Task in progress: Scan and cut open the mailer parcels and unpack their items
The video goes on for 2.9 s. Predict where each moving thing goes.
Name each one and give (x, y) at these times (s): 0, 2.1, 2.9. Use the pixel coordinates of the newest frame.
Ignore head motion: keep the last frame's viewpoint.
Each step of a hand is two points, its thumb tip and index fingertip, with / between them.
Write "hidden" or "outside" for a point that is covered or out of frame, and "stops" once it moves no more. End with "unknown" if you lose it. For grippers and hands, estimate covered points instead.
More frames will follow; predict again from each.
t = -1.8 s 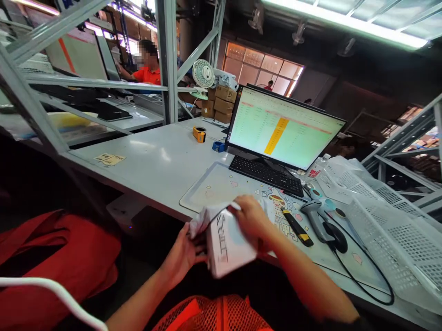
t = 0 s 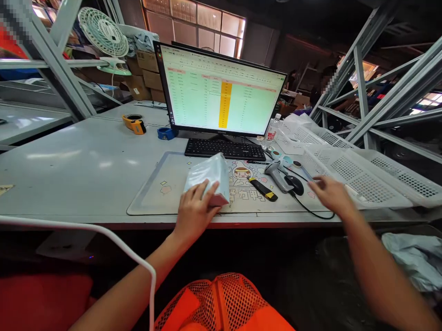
grey barcode scanner: (278, 174) (276, 164) (265, 169)
left hand: (217, 203)/(219, 184) (210, 207)/(199, 181) (209, 207)/(197, 182)
right hand: (312, 182)/(315, 180) (280, 162)/(292, 168) (263, 175)/(272, 167)

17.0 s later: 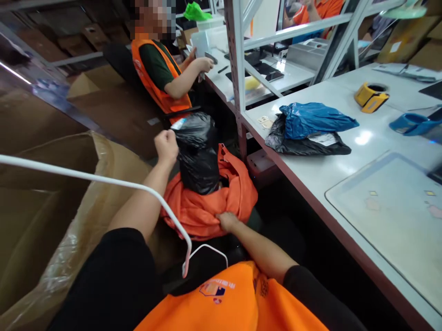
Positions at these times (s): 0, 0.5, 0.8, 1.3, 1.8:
large black mailer parcel: (198, 152) (274, 93) outside (319, 120) (330, 119)
orange-red sack: (209, 200) (225, 208) (235, 213) (251, 221) (247, 202)

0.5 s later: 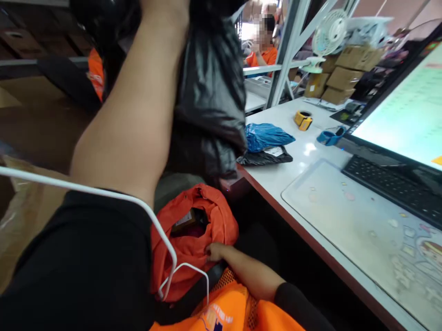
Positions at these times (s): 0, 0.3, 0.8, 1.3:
large black mailer parcel: (231, 118) (296, 67) (271, 137) (277, 136)
orange-red sack: (198, 227) (209, 230) (227, 235) (219, 215)

